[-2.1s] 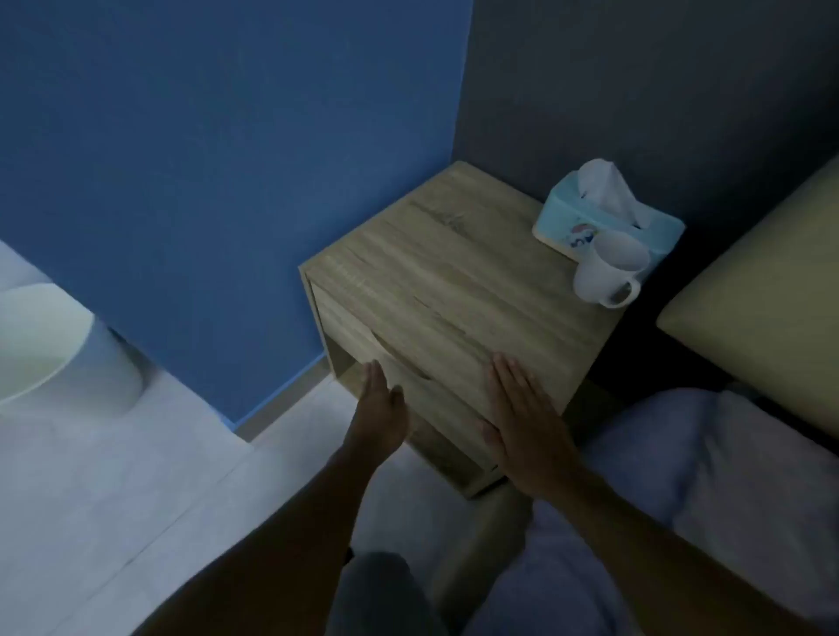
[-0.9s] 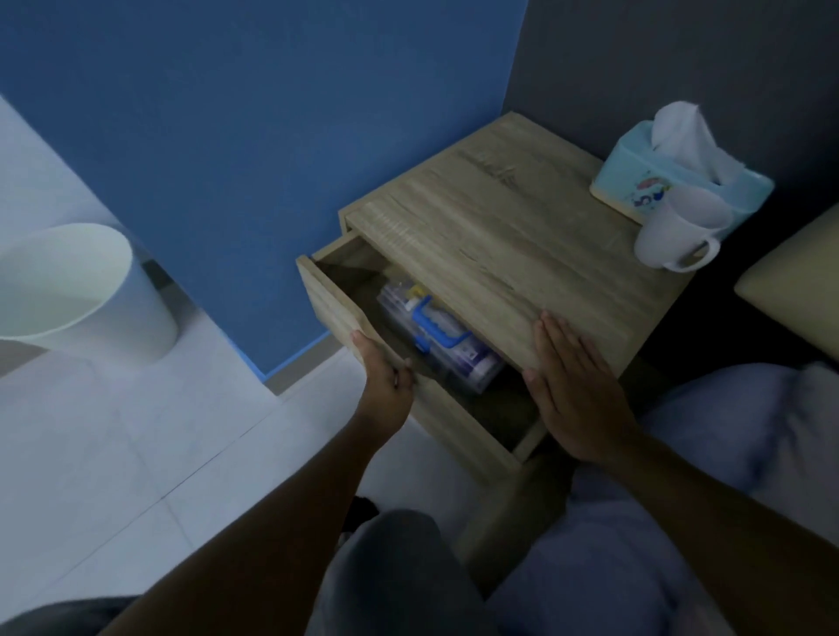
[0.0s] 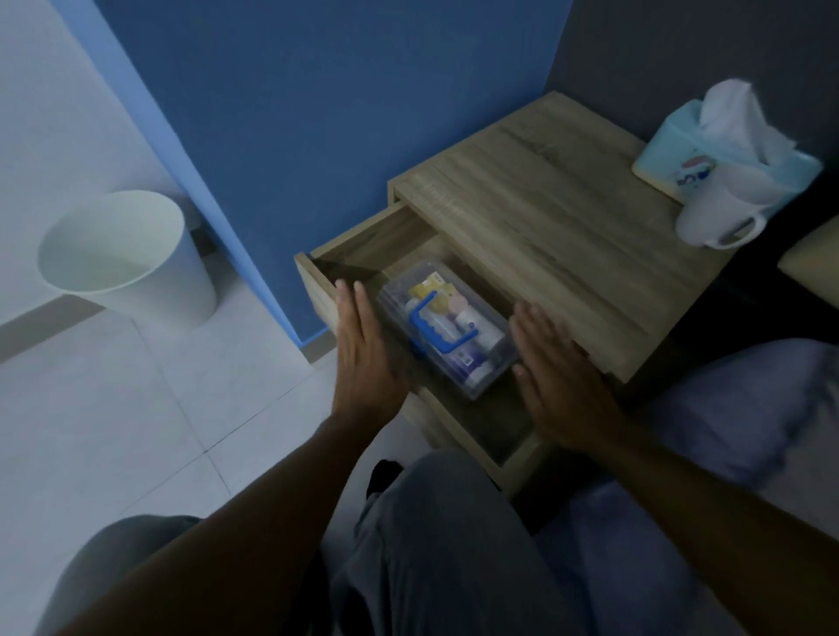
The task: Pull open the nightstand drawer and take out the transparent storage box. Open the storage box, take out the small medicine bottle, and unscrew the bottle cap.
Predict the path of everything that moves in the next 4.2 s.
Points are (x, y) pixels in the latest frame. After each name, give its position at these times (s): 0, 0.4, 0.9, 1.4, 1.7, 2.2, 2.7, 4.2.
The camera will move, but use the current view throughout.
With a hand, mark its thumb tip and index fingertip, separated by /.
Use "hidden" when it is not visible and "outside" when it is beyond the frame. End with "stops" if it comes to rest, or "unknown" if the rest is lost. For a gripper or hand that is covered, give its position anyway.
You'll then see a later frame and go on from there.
transparent storage box with blue handle: (446, 328) (446, 328) (442, 319) (445, 323) (439, 307) (466, 175) (481, 162) (478, 160)
pink bottle cap: (458, 304) (458, 304) (458, 304) (457, 306) (454, 284) (484, 142) (496, 139) hidden
left hand: (421, 354)/(363, 283) (421, 331)/(397, 271) (422, 321)/(384, 279) (411, 281)/(404, 293) (403, 250)/(392, 266) (401, 107)/(377, 99) (434, 115)/(412, 103) (441, 177)/(455, 190)
right hand: (518, 365)/(515, 320) (440, 363)/(466, 297) (454, 384)/(470, 304) (451, 390)/(474, 309) (440, 378)/(475, 287) (475, 245)/(528, 135) (487, 220)/(534, 134) (505, 192)/(530, 156)

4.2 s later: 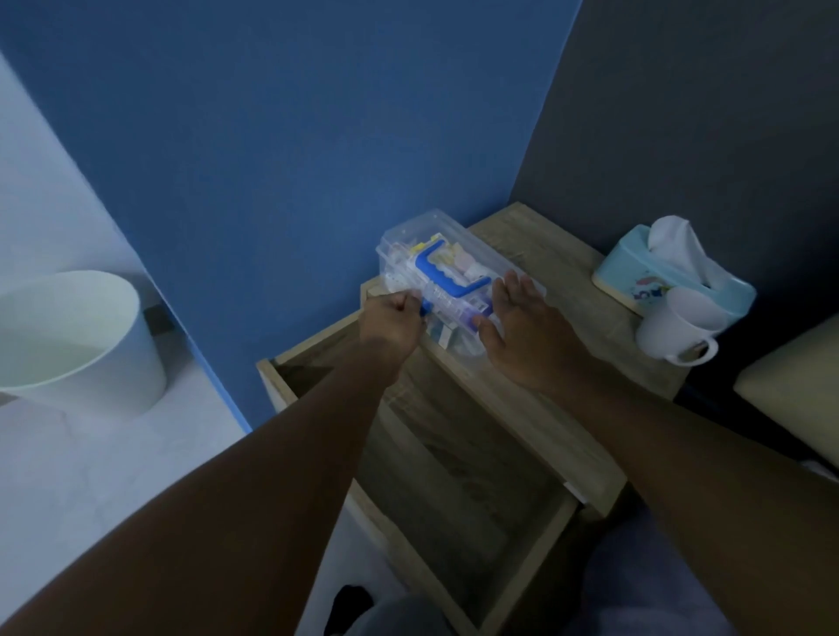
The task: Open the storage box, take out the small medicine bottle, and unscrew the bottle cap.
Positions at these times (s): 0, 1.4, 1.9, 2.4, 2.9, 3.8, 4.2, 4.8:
small clear medicine bottle: hidden hidden hidden hidden hidden hidden (472, 251) (520, 361)
pink bottle cap: hidden (466, 259) (466, 259) (466, 259) (466, 259) (475, 265) (476, 245) (524, 356)
left hand: (417, 292)/(430, 307) (440, 320)/(443, 260) (468, 317)/(442, 257) (480, 330)/(444, 262) (490, 324)/(448, 260) (481, 259)/(469, 256) (484, 237)/(475, 237) (520, 350)/(522, 346)
right hand: (479, 315)/(501, 279) (585, 216)/(586, 241) (581, 261)/(610, 229) (549, 338)/(569, 299) (512, 383)/(523, 352) (511, 386)/(523, 354) (521, 386)/(522, 360) (521, 372)/(521, 336)

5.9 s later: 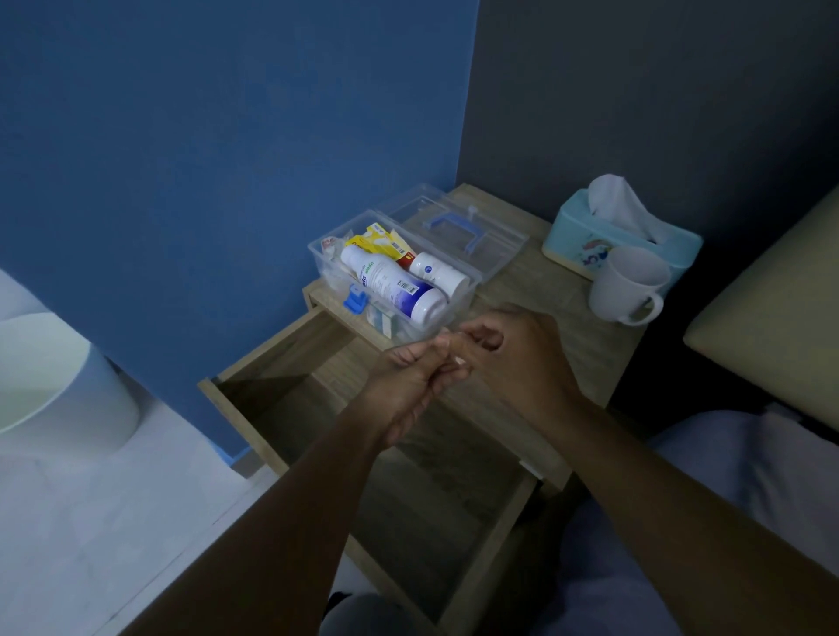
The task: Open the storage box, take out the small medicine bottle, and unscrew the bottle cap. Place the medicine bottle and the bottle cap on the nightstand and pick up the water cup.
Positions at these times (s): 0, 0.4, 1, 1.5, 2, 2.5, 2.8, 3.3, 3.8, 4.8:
small clear medicine bottle: (454, 354) (446, 355) (459, 347) (466, 356) (494, 374) (508, 375) stops
pink bottle cap: (452, 344) (452, 345) (464, 335) (520, 312) (543, 396) (546, 405) stops
white mug: (629, 285) (629, 285) (629, 285) (629, 285) (629, 285) (629, 285) (629, 285) (629, 285) (629, 285) (578, 294)
left hand: (448, 336)/(466, 344) (436, 342)/(457, 351) (447, 328)/(469, 333) (453, 347)/(470, 343) (510, 384)/(494, 356) (523, 385)/(508, 356) (521, 393)/(504, 353) (482, 387)/(479, 348) stops
right hand: (443, 337)/(454, 328) (432, 351)/(439, 341) (454, 363)/(461, 292) (512, 333)/(514, 296) (539, 404)/(551, 398) (540, 417)/(554, 384) (544, 419)/(558, 383) (601, 366)/(592, 350) (607, 290)/(661, 247) (552, 317)/(598, 252)

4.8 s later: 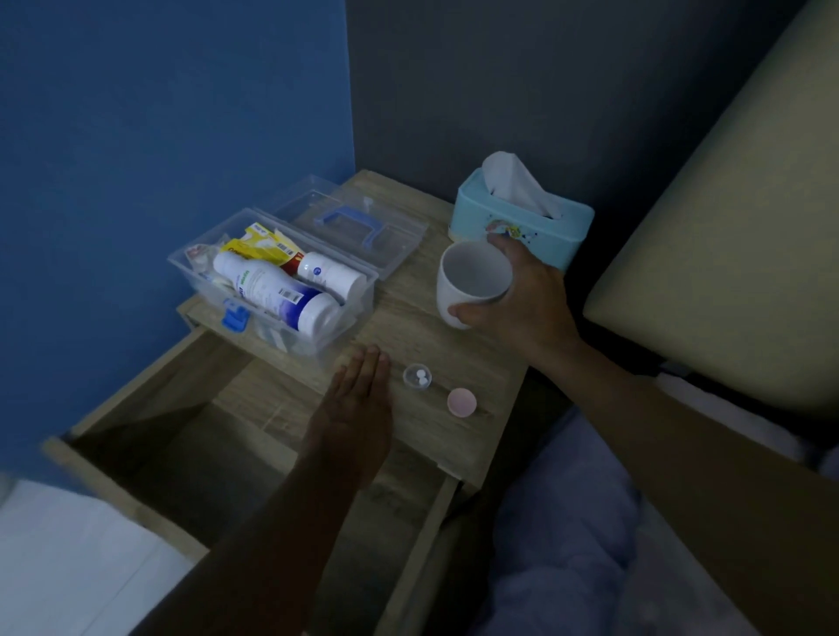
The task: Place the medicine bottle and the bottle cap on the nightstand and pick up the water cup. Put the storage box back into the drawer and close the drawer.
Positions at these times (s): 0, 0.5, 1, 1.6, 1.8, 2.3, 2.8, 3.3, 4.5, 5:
transparent storage box with blue handle: (274, 285) (274, 285) (274, 285) (277, 284) (282, 284) (256, 282) (261, 273) stops
white mug: (473, 282) (462, 317) (448, 321) stops
left hand: (394, 399)/(387, 348) (394, 398)/(387, 351) (353, 399)/(359, 339) (207, 339)/(187, 259) (216, 343)/(201, 268) (216, 340)/(191, 270) (256, 322)/(235, 304) (235, 312)/(217, 316) (225, 311)/(238, 312) (184, 256)/(176, 243)
right hand: (451, 309)/(490, 235) (440, 342)/(475, 271) (428, 336)/(448, 260) (369, 248)/(389, 256) (383, 230)/(394, 230) (296, 280)/(302, 210) (296, 321)/(275, 276) (287, 322)/(283, 277) (293, 336)/(281, 278) (286, 302)/(344, 254)

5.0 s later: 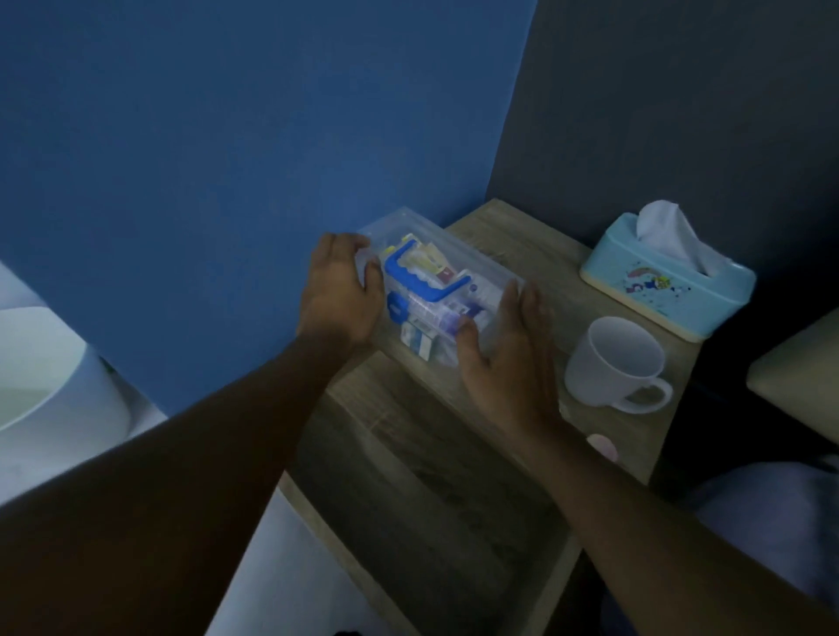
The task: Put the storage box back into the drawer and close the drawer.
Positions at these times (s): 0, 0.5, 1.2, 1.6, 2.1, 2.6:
transparent storage box with blue handle: (433, 285) (430, 284) (411, 409) (403, 468) (416, 471) (410, 473)
left hand: (371, 257)/(362, 244) (376, 234)/(360, 252) (348, 328)/(318, 346) (353, 406)/(324, 412) (378, 414)/(352, 414) (368, 423)/(343, 411)
right hand: (461, 316)/(514, 279) (437, 310)/(518, 268) (413, 451)/(510, 398) (435, 517)/(511, 472) (435, 513)/(492, 480) (447, 509)/(488, 475)

